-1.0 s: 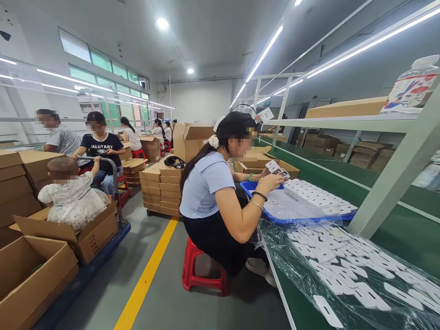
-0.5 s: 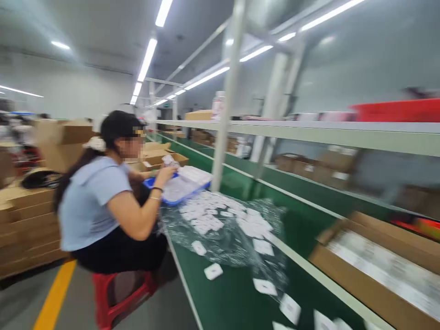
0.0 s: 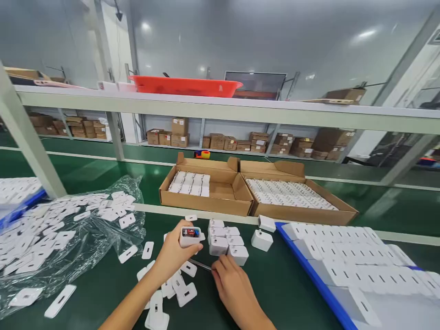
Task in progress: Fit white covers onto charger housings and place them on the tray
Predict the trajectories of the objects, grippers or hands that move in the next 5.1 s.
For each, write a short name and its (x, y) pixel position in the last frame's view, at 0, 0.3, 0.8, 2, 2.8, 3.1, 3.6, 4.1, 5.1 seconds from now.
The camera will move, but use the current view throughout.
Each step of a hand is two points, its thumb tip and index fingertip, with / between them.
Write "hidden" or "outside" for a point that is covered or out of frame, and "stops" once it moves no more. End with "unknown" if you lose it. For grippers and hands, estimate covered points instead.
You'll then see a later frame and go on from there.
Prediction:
white charger housing: (190, 237) (196, 257) (200, 278) (206, 268) (202, 272) (205, 275) (203, 277) (200, 275) (209, 256)
white slotted cover: (186, 294) (191, 290) hidden (216, 258) (209, 264) (212, 265) (209, 269) (205, 273) (210, 261)
left hand: (199, 244)/(195, 233) (203, 263)/(208, 250) (209, 287)/(204, 266) (196, 272)/(205, 258) (214, 281)/(215, 271) (212, 287)/(211, 265) (210, 286)/(210, 268) (204, 271)/(205, 272) (205, 256)/(203, 243)
right hand: (216, 269)/(210, 274) (200, 275)/(194, 271) (202, 269)/(197, 267) (213, 264)/(213, 275) (221, 271)/(207, 262) (223, 274)/(214, 267) (221, 280)/(211, 264) (205, 277)/(205, 260) (221, 262)/(215, 244)

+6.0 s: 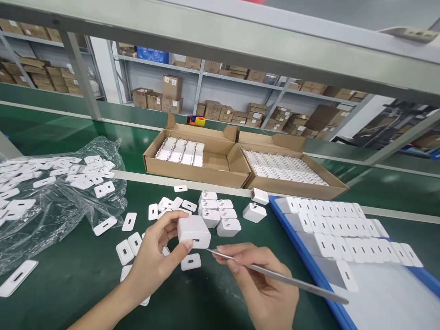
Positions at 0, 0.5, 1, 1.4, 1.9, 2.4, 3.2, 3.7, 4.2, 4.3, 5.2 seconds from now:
white charger housing: (193, 231) (199, 238) (199, 237) (197, 240) (203, 246) (202, 245) (202, 246) (205, 252) (203, 244) stops
white slotted cover: (195, 240) (203, 250) (199, 243) (197, 248) (203, 253) (202, 250) (203, 255) (207, 264) (203, 251) (201, 249) (202, 254)
long metal tweezers: (276, 276) (252, 296) (245, 306) (235, 243) (225, 249) (264, 252) (267, 293) (251, 324) (259, 264) (265, 273) (250, 274)
left hand: (191, 233)/(188, 218) (198, 247)/(194, 226) (198, 235)/(195, 225) (196, 238)/(193, 225) (202, 245)/(205, 234) (201, 243)/(206, 236) (201, 248)/(207, 239) (205, 254)/(211, 247) (201, 242)/(204, 236) (200, 241)/(204, 234) (198, 248)/(203, 239)
right hand: (235, 255)/(238, 259) (222, 266)/(216, 274) (222, 280)/(211, 282) (219, 245)/(213, 224) (210, 248)/(202, 232) (270, 237)/(236, 235) (235, 275)/(221, 274) (228, 300)/(215, 298) (234, 254)/(223, 258) (242, 259)/(225, 262) (224, 255)/(216, 274)

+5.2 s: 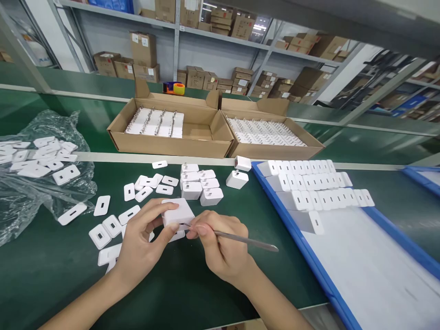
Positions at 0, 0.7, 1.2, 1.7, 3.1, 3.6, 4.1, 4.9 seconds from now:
white charger housing: (177, 214) (176, 209) (178, 211) (168, 228) (151, 267) (152, 272) (151, 268) (166, 264)
white slotted cover: (180, 225) (176, 215) (178, 216) (173, 230) (154, 266) (155, 268) (154, 264) (168, 264)
long metal tweezers: (230, 237) (277, 229) (205, 209) (193, 219) hidden hidden (168, 262) (181, 259)
left hand: (176, 220)/(181, 210) (174, 208)/(177, 202) (174, 212)/(180, 202) (165, 215)/(179, 208) (173, 282)/(172, 267) (174, 283)/(169, 270) (174, 277)/(168, 267) (175, 264)/(181, 257)
right hand: (200, 223)/(193, 242) (237, 214)/(215, 224) (181, 215)/(180, 198) (173, 236)/(165, 211) unknown

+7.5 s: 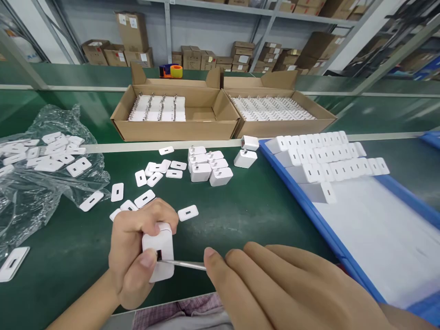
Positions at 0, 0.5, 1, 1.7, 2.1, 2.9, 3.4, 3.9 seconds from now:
white charger housing: (158, 250) (163, 247) (157, 245) (198, 210) (199, 217) (204, 228) (202, 230) (203, 225)
white slotted cover: (159, 255) (162, 249) (161, 248) (234, 207) (225, 189) hidden hidden hidden
long metal tweezers: hidden hidden (186, 267) (261, 216) (240, 211) (200, 200) stops
left hand: (166, 248)/(161, 239) (169, 244)/(157, 252) (162, 240)/(154, 242) (194, 216)/(200, 198) (203, 225)/(206, 200) (201, 228)/(212, 207) stops

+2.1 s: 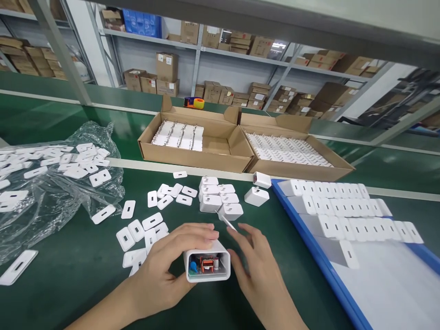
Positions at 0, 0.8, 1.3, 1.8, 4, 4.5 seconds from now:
white charger housing: (207, 262) (210, 277) (207, 278) (210, 273) hidden hidden
white slotted cover: (229, 224) hidden hidden hidden (202, 242) (202, 242)
long metal tweezers: (244, 255) (215, 234) stops
left hand: (208, 271)/(216, 247) (205, 274)/(221, 255) stops
right hand: (234, 248)/(229, 229) (219, 284)/(216, 275) (218, 280)/(210, 277) (214, 276)/(213, 273) unknown

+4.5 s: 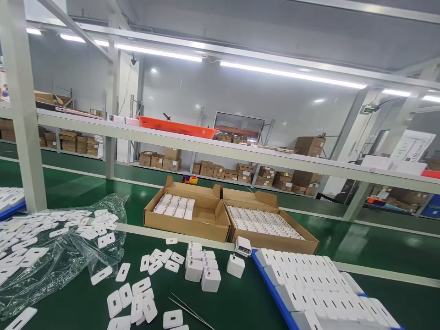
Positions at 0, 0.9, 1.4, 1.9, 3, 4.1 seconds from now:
white charger housing: hidden (184, 298) (166, 270) (167, 262) (173, 270) (176, 281)
white slotted cover: (180, 327) hidden hidden hidden (202, 290) (185, 288)

